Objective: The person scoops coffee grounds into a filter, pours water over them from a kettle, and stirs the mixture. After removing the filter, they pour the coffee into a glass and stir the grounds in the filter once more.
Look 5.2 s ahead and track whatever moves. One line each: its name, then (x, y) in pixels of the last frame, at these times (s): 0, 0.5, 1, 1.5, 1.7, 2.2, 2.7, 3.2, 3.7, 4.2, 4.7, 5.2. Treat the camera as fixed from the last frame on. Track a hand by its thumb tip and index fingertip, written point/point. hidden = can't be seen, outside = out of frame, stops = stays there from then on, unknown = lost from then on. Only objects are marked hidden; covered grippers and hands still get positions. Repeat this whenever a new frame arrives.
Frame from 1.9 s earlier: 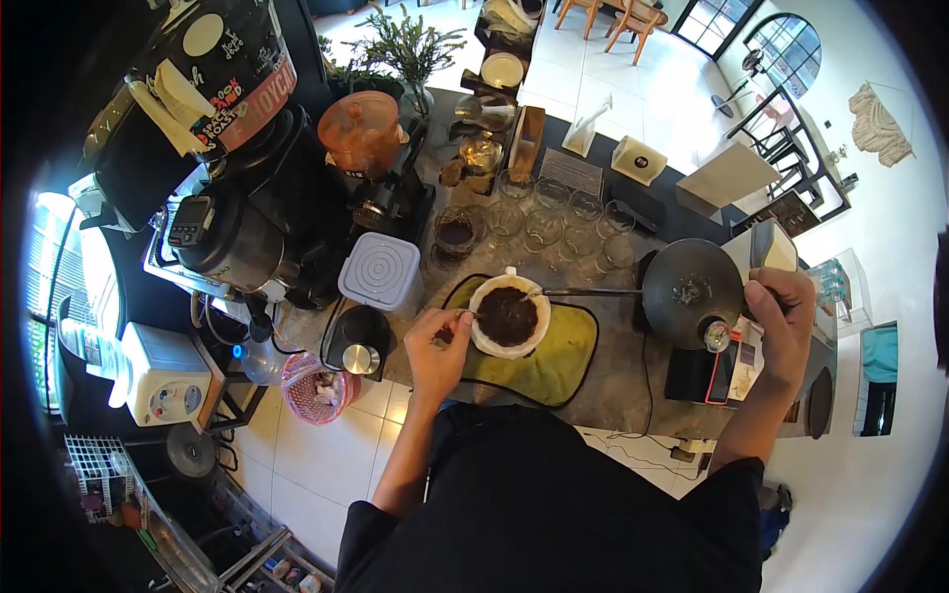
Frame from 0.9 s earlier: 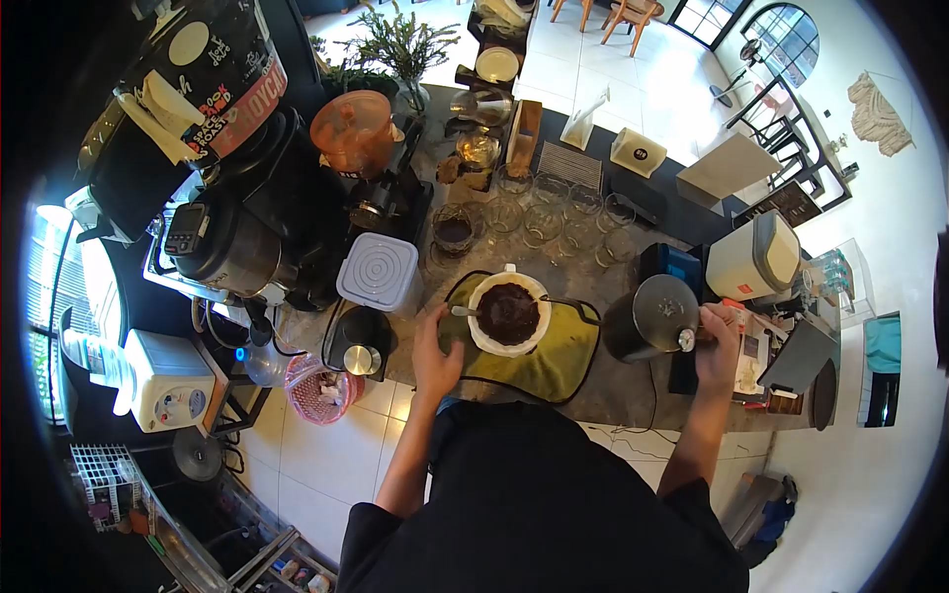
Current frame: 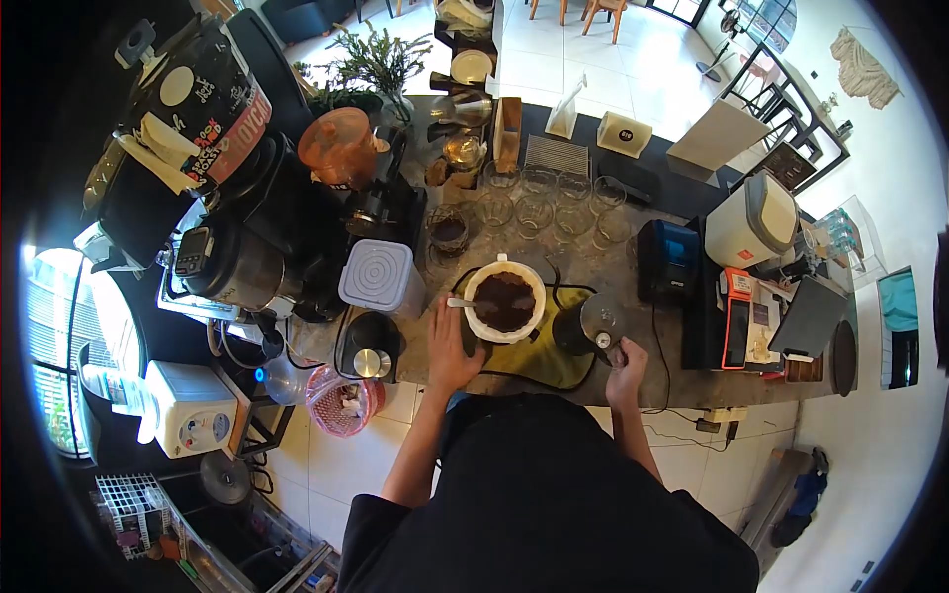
small metal spoon: (461, 302) (461, 302) (496, 302) (534, 301) (532, 297) (527, 303) (520, 294) (513, 291) (512, 284) stops
left hand: (482, 341)/(458, 299) (508, 347)/(483, 305) (499, 347)/(480, 306) (497, 350)/(478, 296) (504, 347)/(479, 295) (499, 350)/(481, 296) (496, 354)/(473, 283) (494, 336)/(493, 294) stops
right hand: (624, 339)/(623, 353) (624, 332)/(617, 345) (453, 314)/(452, 289) (520, 298)/(535, 304) (522, 293)/(535, 300) (518, 305)/(529, 309) (518, 301)/(530, 306) (512, 299)/(523, 302) (512, 290)/(524, 300) stops

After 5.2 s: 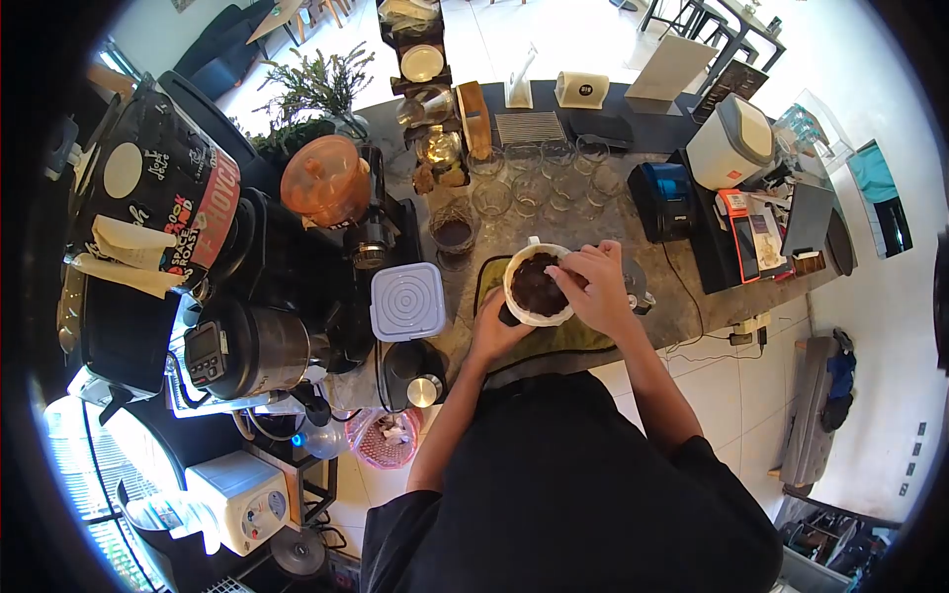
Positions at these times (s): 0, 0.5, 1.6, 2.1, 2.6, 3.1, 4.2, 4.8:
white coffee dripper with paper filter: (540, 285) (540, 285) (541, 287) (539, 281) (545, 282) (547, 279) (498, 191) (504, 196)
small metal spoon: (553, 265) (562, 262) (523, 212) stops
left hand: (538, 320)/(522, 286) (537, 321)/(521, 286) (501, 302)/(474, 270) (478, 260)/(436, 254) (494, 225)/(489, 209) (490, 241)/(491, 233) (535, 332)/(503, 286) (488, 296)/(466, 264)
right hand: (553, 273)/(566, 279) (561, 264)/(573, 270) (554, 245)/(559, 255) (566, 250)/(574, 266) (576, 254)/(582, 270) (580, 255)/(583, 271) (538, 185)/(532, 204) (542, 194)/(534, 211)

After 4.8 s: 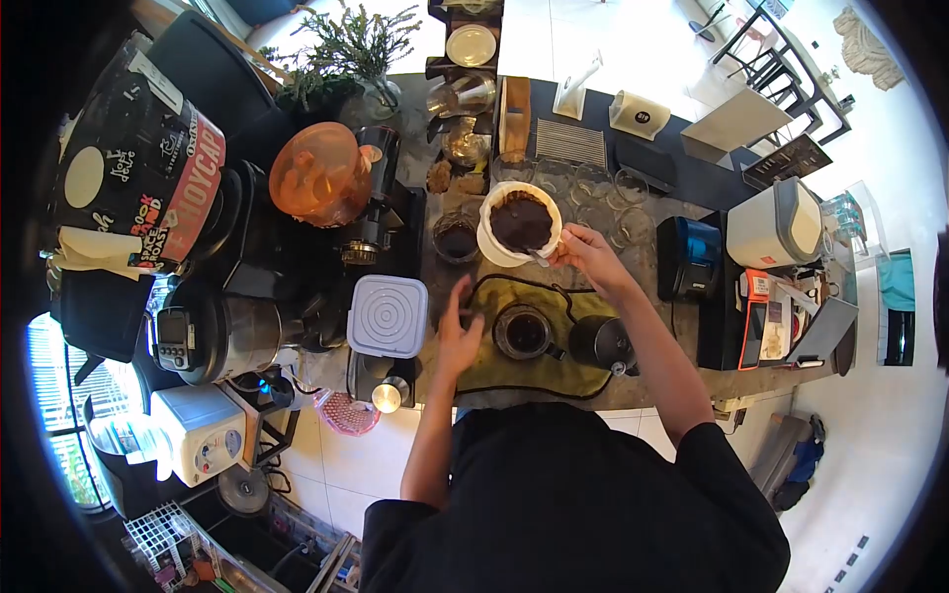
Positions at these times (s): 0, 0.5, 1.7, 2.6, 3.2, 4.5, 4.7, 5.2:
glass coffee server with handle: (522, 332) (522, 332) (522, 332) (576, 338) (650, 289) (664, 254) stops
left hand: (478, 316)/(464, 277) (478, 281)/(474, 254) (532, 358)/(517, 308) (591, 378)/(554, 311) (531, 309)/(528, 304) stops
right hand: (563, 230)/(549, 245) (562, 227)/(549, 244) (586, 346)/(585, 337) (629, 329)/(625, 355) (695, 277)/(694, 303) (675, 241)/(681, 259) (673, 237)/(682, 256) unknown

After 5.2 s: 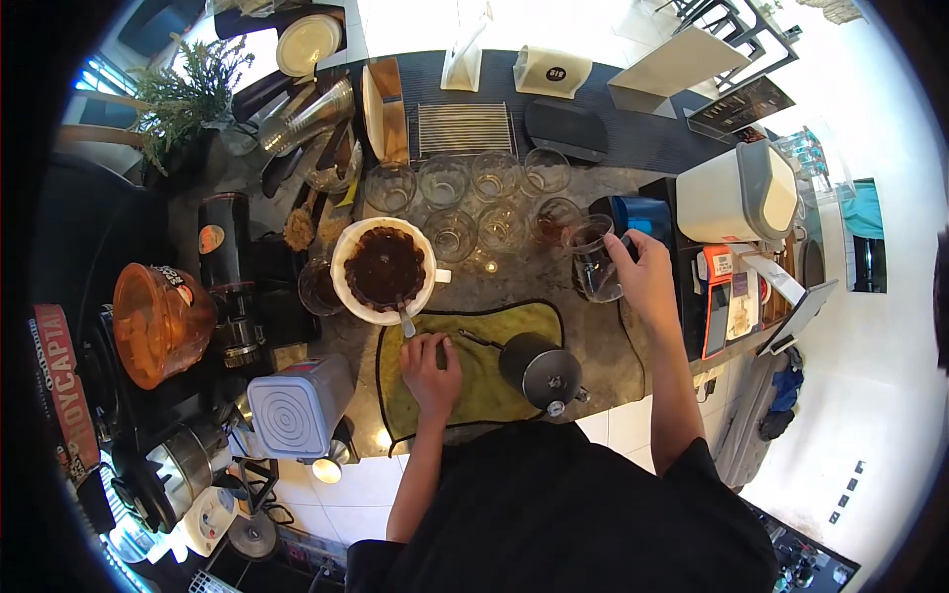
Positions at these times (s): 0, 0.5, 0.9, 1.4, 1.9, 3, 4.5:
left hand: (444, 341)/(441, 338) (448, 340)/(439, 332) (448, 340)/(439, 330) (448, 341)/(439, 331) (450, 340)/(440, 332) (451, 340)/(441, 334) (600, 329)/(569, 264)

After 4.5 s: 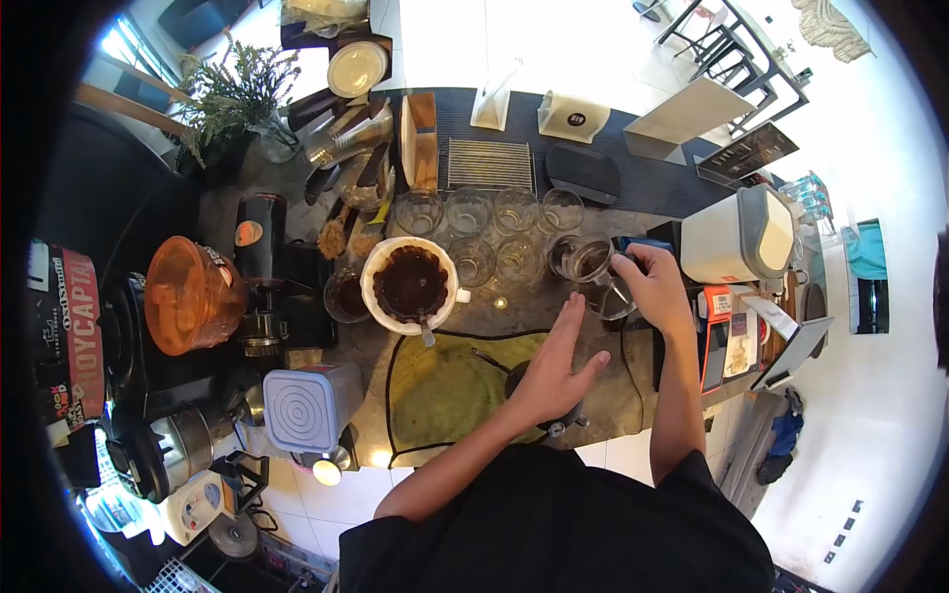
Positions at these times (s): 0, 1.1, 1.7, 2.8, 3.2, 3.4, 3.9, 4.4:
white coffee dripper with paper filter: (409, 283) (409, 283) (409, 283) (409, 283) (409, 283) (409, 283) (411, 285) (421, 318)
glass coffee server with handle: (602, 279) (563, 234) (553, 233) (430, 419) (434, 397) stops
left hand: (603, 355)/(578, 295) (573, 380)/(540, 314) (405, 392)/(408, 381) (451, 428)/(396, 396) (449, 414)/(404, 388) (446, 408)/(400, 383) (450, 413)/(393, 390) (450, 415)/(394, 391)
right hand: (615, 257)/(625, 269) (551, 282)/(558, 276) (561, 292)/(561, 288) (464, 430)/(463, 439) (481, 461)/(483, 424) (495, 345)/(497, 302) (458, 293)/(451, 301) (481, 323)/(470, 332)

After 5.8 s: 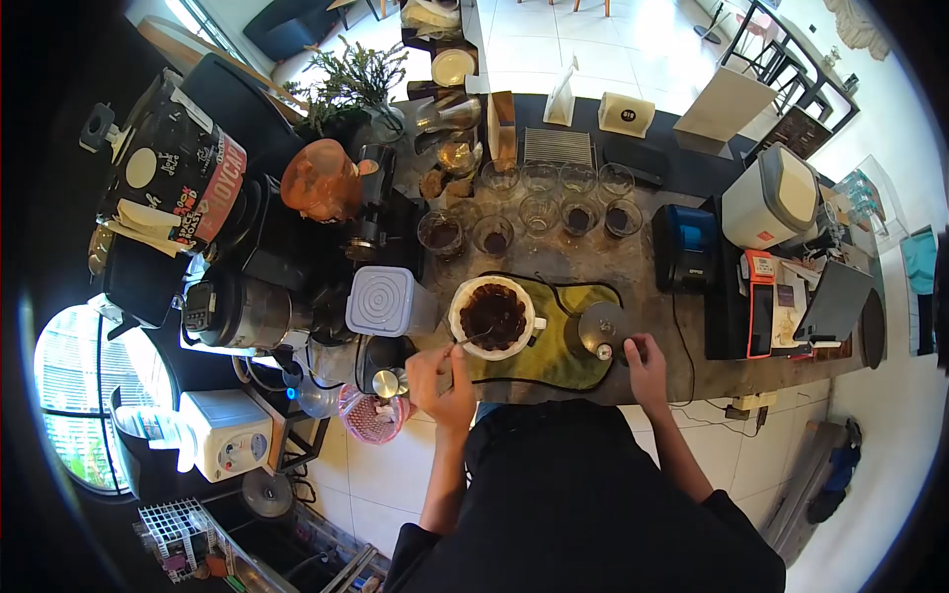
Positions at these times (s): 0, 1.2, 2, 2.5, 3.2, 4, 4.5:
black gooseneck kettle: (601, 329) (572, 336) (534, 316) (521, 332) (544, 354) (571, 335) (570, 302)
small metal spoon: (472, 339) (447, 313) stops
left hand: (455, 348)/(450, 348) (452, 322)/(449, 313) stops
right hand: (627, 340)/(628, 345) (634, 349)/(652, 377) (605, 326)/(631, 355) (597, 341)/(627, 366) (616, 366)/(638, 377) (644, 341)/(663, 359) (635, 309)/(667, 335)

